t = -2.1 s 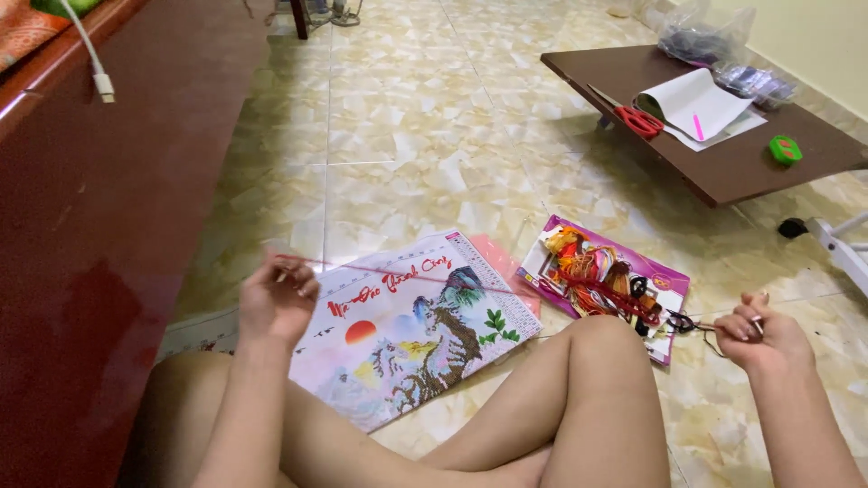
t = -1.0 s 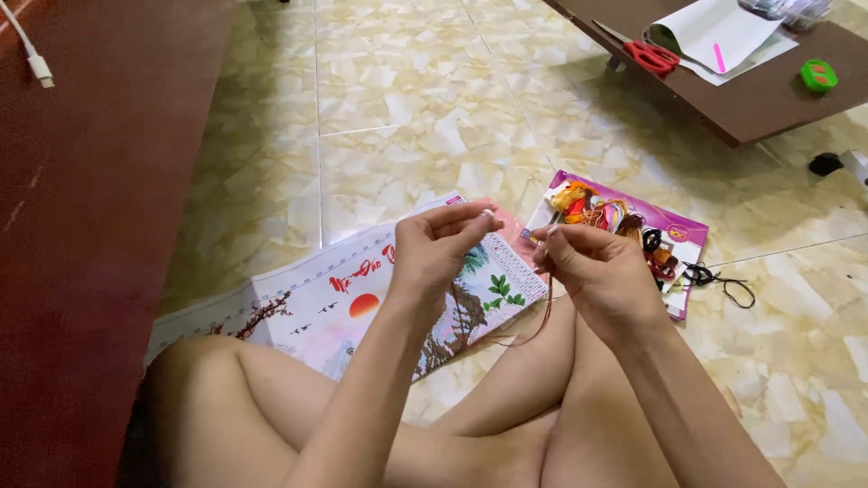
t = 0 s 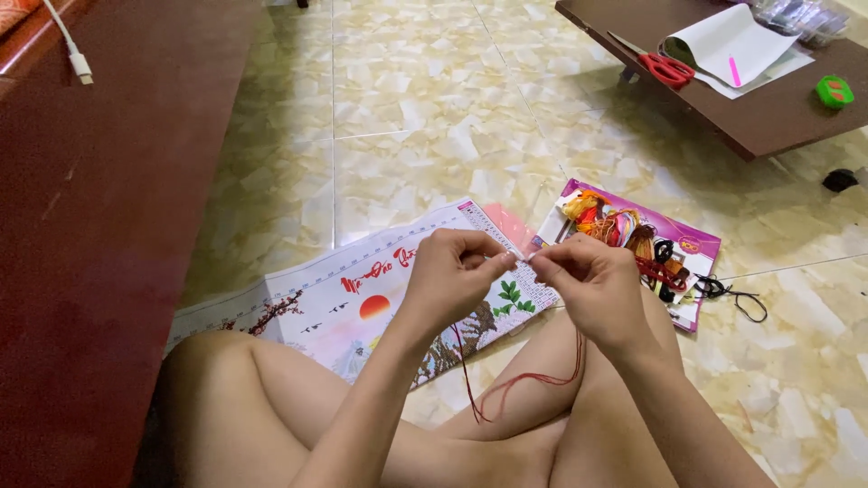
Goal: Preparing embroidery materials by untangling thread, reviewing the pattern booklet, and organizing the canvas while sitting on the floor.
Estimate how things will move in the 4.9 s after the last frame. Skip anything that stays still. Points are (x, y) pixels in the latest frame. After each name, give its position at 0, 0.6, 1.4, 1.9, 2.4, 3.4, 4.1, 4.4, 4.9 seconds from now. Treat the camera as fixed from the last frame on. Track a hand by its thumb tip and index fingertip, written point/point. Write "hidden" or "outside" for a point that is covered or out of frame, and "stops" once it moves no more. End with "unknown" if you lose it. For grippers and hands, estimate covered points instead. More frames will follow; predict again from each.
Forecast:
red embroidery thread: (536, 377) (486, 396) (594, 371) (553, 375) (560, 374) (549, 372) (559, 375) (533, 386) (564, 377)
left hand: (503, 265)/(510, 266) (504, 262)/(510, 268) (435, 307)/(420, 290) (534, 252)/(526, 241) (517, 247)/(520, 247) (518, 282)/(516, 286) (501, 283)/(502, 282) (512, 287)/(513, 286) (521, 282)/(524, 286)
right hand: (527, 263)/(531, 261) (522, 291)/(526, 294) (578, 234)/(566, 237) (533, 249)/(526, 255) (516, 258)/(511, 265) (538, 249)/(533, 264) (521, 246)/(525, 254) (524, 265)/(525, 258) (524, 252)/(533, 253)

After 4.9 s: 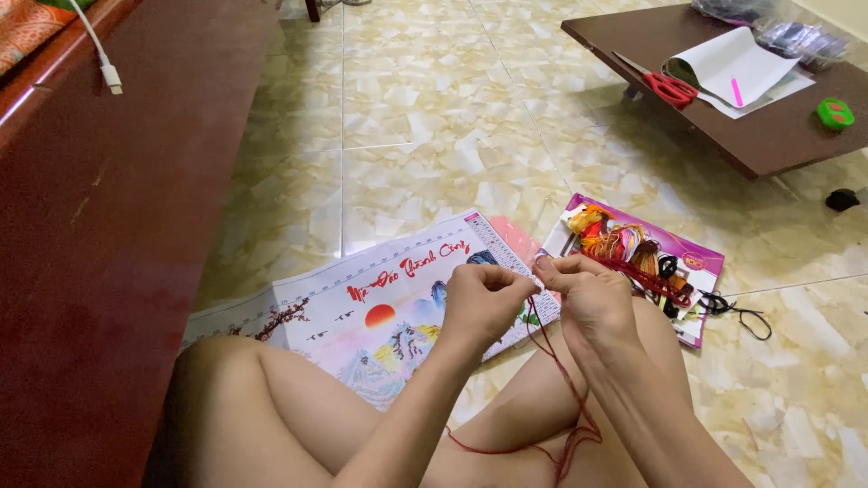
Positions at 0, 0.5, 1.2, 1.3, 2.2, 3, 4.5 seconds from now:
red embroidery thread: (570, 386) (568, 392) (455, 323) (547, 369) (517, 273) (517, 286) (584, 379)
left hand: (528, 291)/(530, 295) (527, 308)/(523, 304) (401, 330)/(387, 330) (379, 327)/(364, 327) (388, 275)/(398, 278) (264, 260)/(270, 260) (505, 318)/(508, 298)
right hand: (531, 262)/(539, 264) (545, 256)/(554, 257) (748, 221)/(753, 228) (773, 230)/(780, 226) (750, 242)/(754, 239) (813, 282)/(809, 288) (524, 278)/(526, 272)

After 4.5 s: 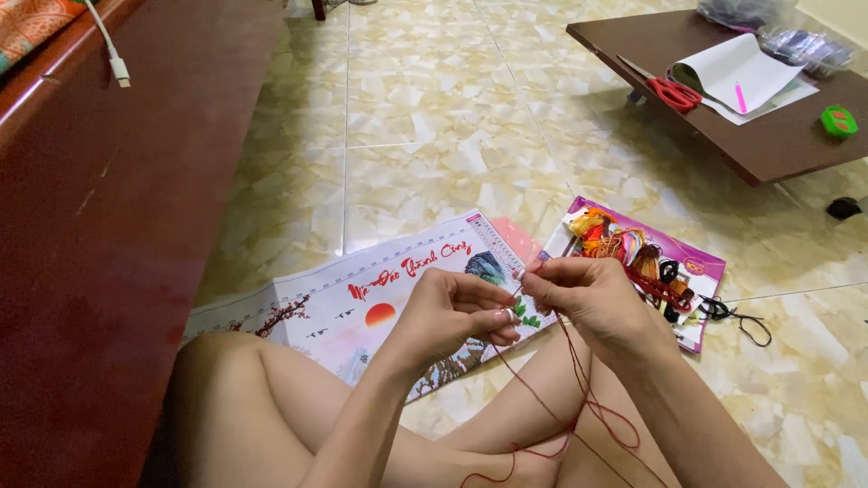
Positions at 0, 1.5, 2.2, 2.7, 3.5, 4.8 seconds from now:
red embroidery thread: (580, 380) (585, 382) (572, 379) (556, 382) (560, 387) (548, 326)
left hand: (504, 318)/(507, 298) (526, 252)/(530, 232) (513, 262)/(507, 257) (500, 242)/(498, 244) (498, 242)/(500, 254) (374, 225)/(377, 226)
right hand: (523, 279)/(526, 273) (540, 243)/(539, 254) (523, 267)/(520, 270) (512, 267)/(511, 273) (512, 269)/(506, 275) (558, 305)/(549, 309)

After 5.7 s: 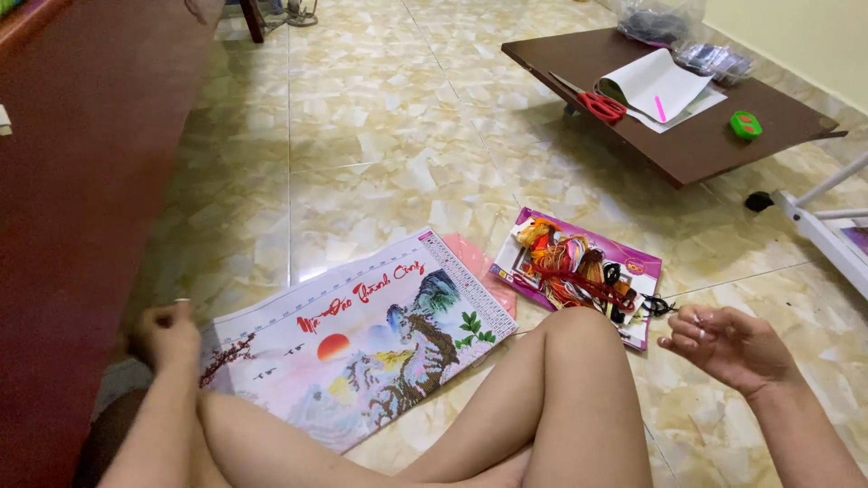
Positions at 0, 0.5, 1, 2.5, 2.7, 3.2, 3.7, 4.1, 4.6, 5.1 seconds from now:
red embroidery thread: hidden hidden (426, 379) (486, 389) (497, 394) (507, 387) (509, 385) (512, 379) (523, 394) (534, 388)
left hand: (182, 306)/(179, 319) (451, 275)/(448, 280) (488, 277)/(473, 286) (461, 339)/(460, 353) (458, 333)/(464, 346) (455, 320)/(461, 330) (457, 304)/(463, 321) (427, 278)/(441, 285) (475, 278)/(487, 277) (465, 283)/(455, 268)
right hand: (707, 316)/(712, 319) (506, 306)/(488, 301) (492, 282)/(482, 278) (448, 341)/(447, 333) (457, 333)/(458, 345) (492, 321)/(494, 331) (498, 315)/(501, 328) (512, 305)/(517, 318) (521, 338)/(528, 349) (548, 314)/(545, 330)

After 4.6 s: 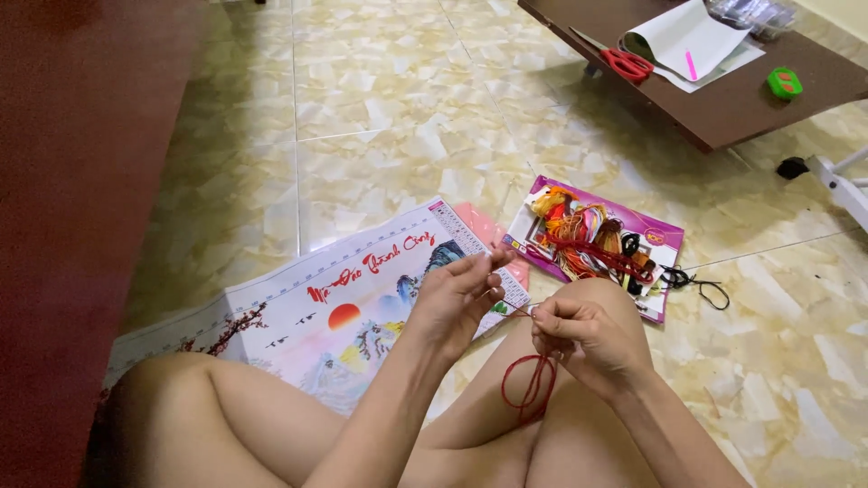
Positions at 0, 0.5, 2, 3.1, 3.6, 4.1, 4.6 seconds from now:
printed cross-stitch canvas: (340, 319) (340, 319) (302, 387) (340, 356) stops
left hand: (485, 255)/(498, 254) (475, 260)/(465, 245) (382, 264)/(372, 252) (455, 298)/(431, 263) (455, 294)/(429, 262) (453, 291)/(426, 259) (437, 291)/(429, 265)
right hand: (533, 317)/(539, 328) (561, 292)/(557, 309) (486, 288)/(490, 280) (486, 255)/(496, 258) (481, 259)/(486, 257) (483, 260)/(487, 255) (477, 277)/(475, 271)

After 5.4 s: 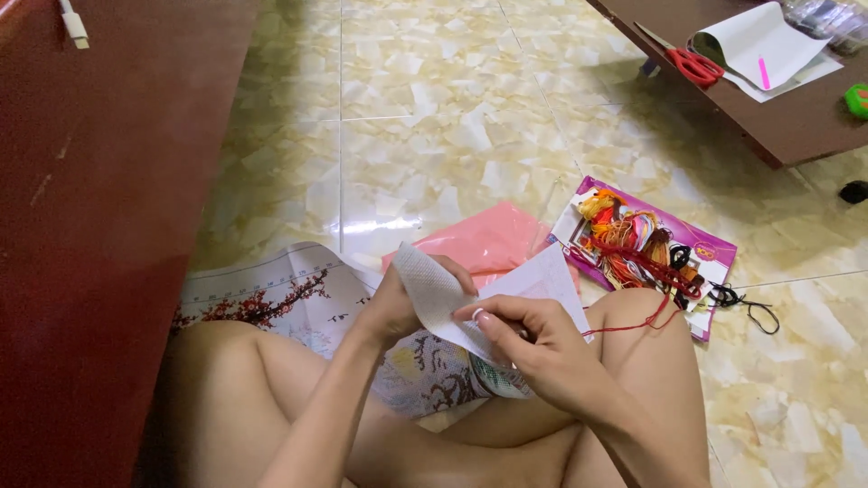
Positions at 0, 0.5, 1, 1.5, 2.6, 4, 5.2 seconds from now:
red embroidery thread: (637, 327) (655, 324) (659, 327) (662, 329) stops
printed cross-stitch canvas: (387, 352) (386, 353) (386, 353) (386, 353) (386, 352) (390, 338) (400, 334)
left hand: (470, 299)/(469, 276) (468, 300)/(468, 287) (467, 305)/(466, 302) (467, 303)/(465, 305) (467, 307)/(467, 306) (492, 302)/(490, 275) (502, 271)/(487, 261)
right hand: (483, 323)/(456, 322) (503, 298)/(493, 296) (508, 280)/(495, 277) (506, 276)/(501, 288) (504, 280)/(498, 288) (495, 294)/(493, 293) (504, 308)/(500, 293)

